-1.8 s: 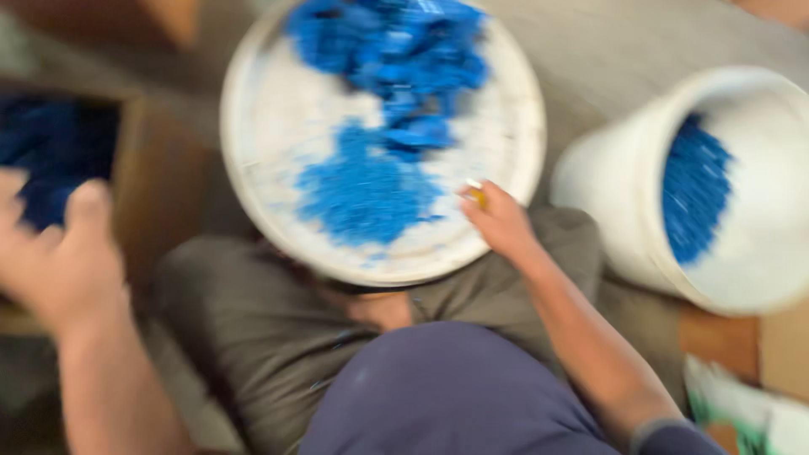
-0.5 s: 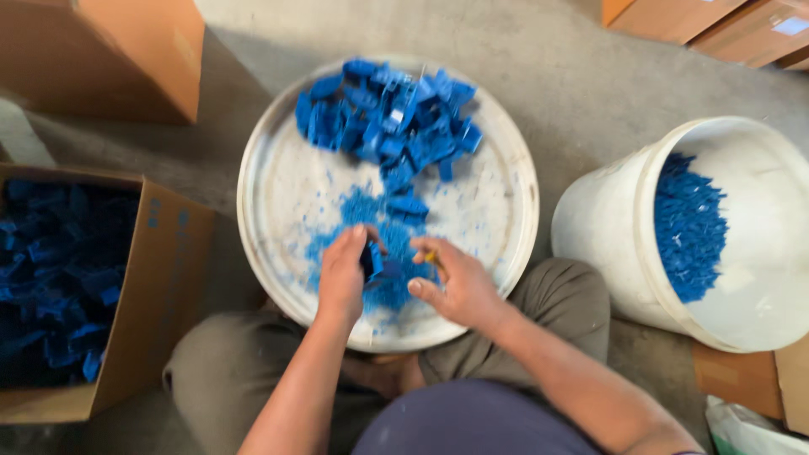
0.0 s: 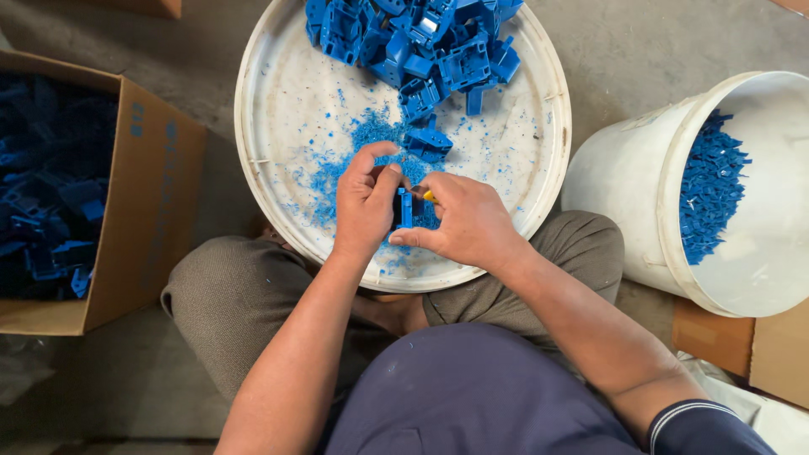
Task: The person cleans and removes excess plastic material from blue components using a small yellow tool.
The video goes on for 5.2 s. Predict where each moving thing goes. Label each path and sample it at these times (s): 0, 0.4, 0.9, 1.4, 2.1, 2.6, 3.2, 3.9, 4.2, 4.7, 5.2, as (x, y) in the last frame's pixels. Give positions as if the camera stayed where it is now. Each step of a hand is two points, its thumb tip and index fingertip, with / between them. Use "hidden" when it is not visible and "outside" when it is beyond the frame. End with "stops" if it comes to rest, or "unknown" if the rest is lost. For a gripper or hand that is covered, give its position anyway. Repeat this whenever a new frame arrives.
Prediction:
yellow craft knife: (430, 196) (430, 199) (424, 206) (425, 199) (423, 212) (424, 213) (420, 225) (443, 186) (441, 188) (436, 194) (435, 199)
blue plastic component: (410, 209) (409, 210) (406, 211) (407, 209) (404, 210) (399, 207) (398, 205) (408, 192) (407, 194) (412, 195) (413, 195)
left hand: (396, 167)/(397, 151) (399, 166)/(399, 154) (396, 168)/(397, 158) (396, 169)/(396, 159) (397, 168)/(396, 158) (394, 169)/(393, 160) (392, 165)/(390, 157) (387, 158)/(400, 177) (390, 160)/(406, 176) (399, 158)/(408, 181) (403, 157)/(408, 185)
right hand: (394, 249)/(424, 197) (395, 245)/(427, 199) (388, 242)/(425, 212) (389, 242)/(423, 203) (388, 240)/(426, 218) (388, 239)/(429, 223) (386, 236)/(426, 229) (401, 225)/(434, 187) (399, 229)/(436, 190) (395, 232)/(436, 198) (395, 232)/(439, 206)

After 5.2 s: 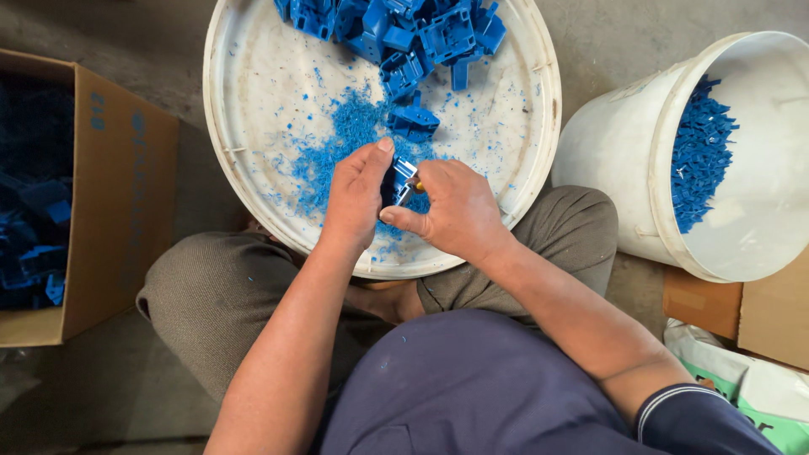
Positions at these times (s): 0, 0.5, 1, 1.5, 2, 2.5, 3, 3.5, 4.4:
yellow craft knife: (421, 186) (427, 187) (424, 178) (423, 186) (408, 189) (398, 197) (398, 195) (427, 179) (406, 181)
blue plastic component: (398, 182) (385, 177) (392, 160) (392, 161) (374, 187) (380, 186) (381, 188) (371, 174) (381, 185)
left hand: (385, 143)/(392, 172) (372, 147)/(382, 161) (382, 173)/(380, 173) (385, 174)/(381, 175) (352, 132)/(361, 158) (361, 133)/(362, 160) (364, 135)/(361, 170) (383, 139)/(375, 156) (379, 140)/(380, 165)
right hand: (380, 222)/(425, 192) (395, 202)/(426, 199) (388, 200)/(423, 187) (389, 196)/(425, 197) (411, 185)/(402, 197) (392, 201)/(395, 195) (397, 194)/(397, 184) (405, 193)/(409, 170) (372, 238)/(405, 179)

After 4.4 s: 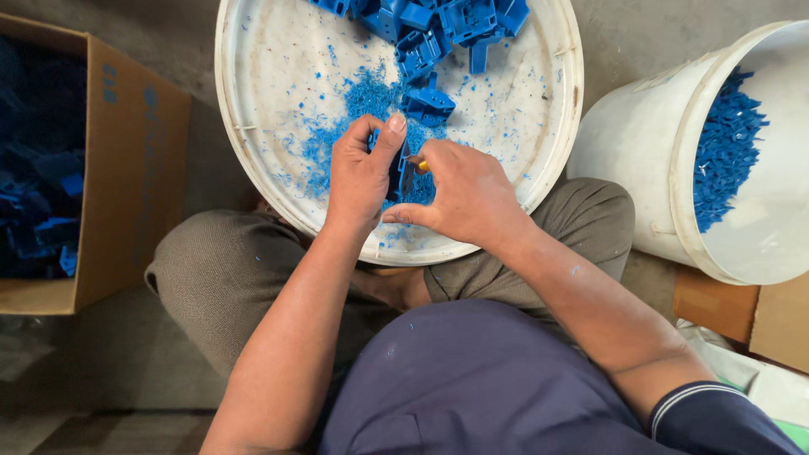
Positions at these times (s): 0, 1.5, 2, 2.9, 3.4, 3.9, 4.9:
yellow craft knife: (423, 166) (421, 178) (419, 182) (421, 184) (416, 171) (416, 173) (431, 169)
blue plastic component: (397, 169) (397, 160) (395, 159) (382, 150) (395, 164) (393, 163) (391, 158)
left hand: (398, 122)/(396, 148) (392, 112)/(391, 142) (387, 111)/(386, 142) (345, 111)/(363, 133) (375, 113)/(374, 139) (376, 112)/(375, 140) (356, 111)/(379, 129)
right hand: (386, 223)/(422, 164) (390, 207)/(425, 186) (388, 209)/(425, 189) (387, 192)/(421, 191) (385, 203)/(418, 176) (388, 205)/(418, 176) (397, 205)/(431, 174)

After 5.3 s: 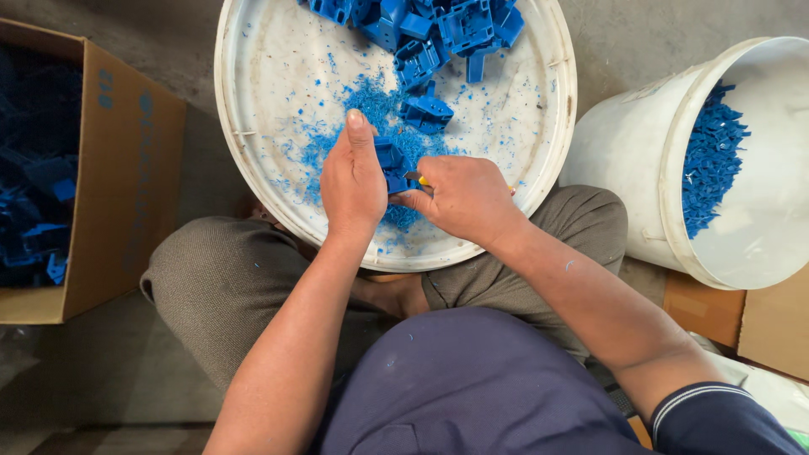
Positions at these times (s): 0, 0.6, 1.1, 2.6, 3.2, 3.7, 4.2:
yellow craft knife: (423, 182) (428, 169) (433, 158) (424, 196) (441, 166) (433, 171) (429, 195)
blue plastic component: (392, 168) (385, 154) (397, 179) stops
left hand: (353, 116)/(377, 141) (381, 127)/(374, 122) (387, 131)/(387, 133) (389, 139)/(382, 144) (370, 132)/(388, 144) (377, 137)/(390, 160) (373, 134)/(379, 170)
right hand: (393, 204)/(432, 191) (402, 177)/(414, 178) (397, 213)/(420, 163) (390, 218)/(434, 203) (415, 173)/(423, 170) (394, 202)/(431, 180) (398, 205)/(426, 207)

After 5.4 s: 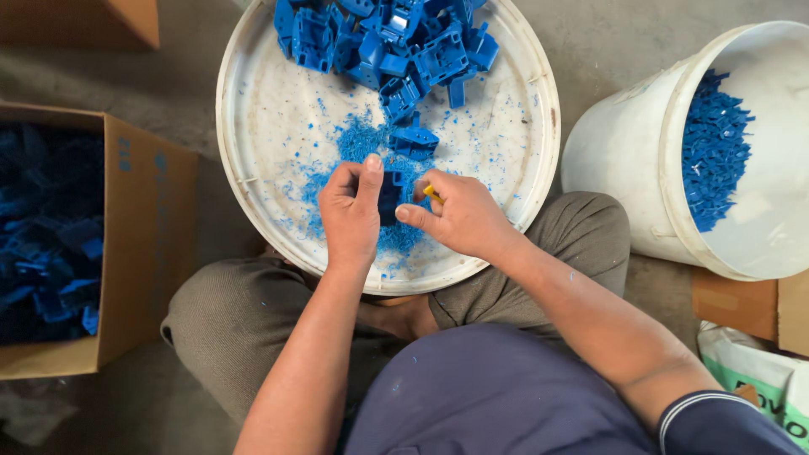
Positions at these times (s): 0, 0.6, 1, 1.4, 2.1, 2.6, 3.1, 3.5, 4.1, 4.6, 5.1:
yellow craft knife: (431, 192) (418, 189) (416, 202) (418, 187) (411, 194) (409, 206) (411, 200) (408, 207) (416, 199) (414, 207) (424, 192)
blue plastic component: (391, 196) (388, 191) (387, 189) (389, 202) (390, 202) (388, 199) (389, 199) (388, 197) (375, 189) stops
left hand: (370, 161)/(377, 185) (370, 177)/(378, 177) (373, 178)/(373, 176) (375, 162)/(385, 180) (376, 159)/(383, 186) (376, 158)/(381, 185) (376, 157)/(384, 180) (371, 155)/(379, 180) (337, 161)/(349, 170) (339, 162)/(351, 169) (362, 155)/(360, 163)
right hand: (399, 217)/(422, 199) (385, 214)/(421, 200) (386, 210)/(427, 215) (386, 245)/(415, 188) (384, 250)/(414, 197) (385, 241)/(413, 208) (386, 240)/(416, 207) (378, 240)/(413, 214) (383, 228)/(418, 215) (382, 214)/(416, 217) (390, 228)/(416, 198)

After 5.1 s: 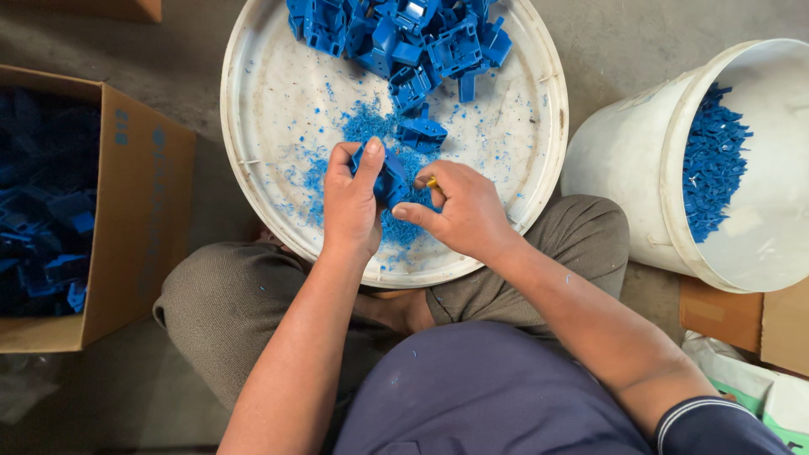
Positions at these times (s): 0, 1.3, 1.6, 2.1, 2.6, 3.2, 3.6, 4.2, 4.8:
yellow craft knife: (432, 183) (425, 185) (422, 190) (425, 185) (448, 190) (445, 181) (441, 183) (432, 183) (459, 233)
blue plastic component: (382, 174) (380, 176) (381, 174) (386, 177) (395, 187) (398, 190) (400, 190) (403, 184) (382, 167)
left hand: (373, 143)/(370, 151) (385, 144)/(375, 165) (391, 146)/(378, 165) (389, 145)/(378, 166) (404, 153)/(389, 170) (384, 153)/(389, 168) (389, 154)/(391, 169) (379, 146)/(384, 158) (351, 136)/(365, 152)
right hand: (396, 218)/(424, 189) (395, 215)/(425, 190) (395, 216)/(425, 194) (396, 227)/(423, 187) (401, 231)/(436, 207) (425, 168)/(439, 167) (416, 175)/(432, 175) (410, 191)/(419, 164) (461, 209)/(441, 198)

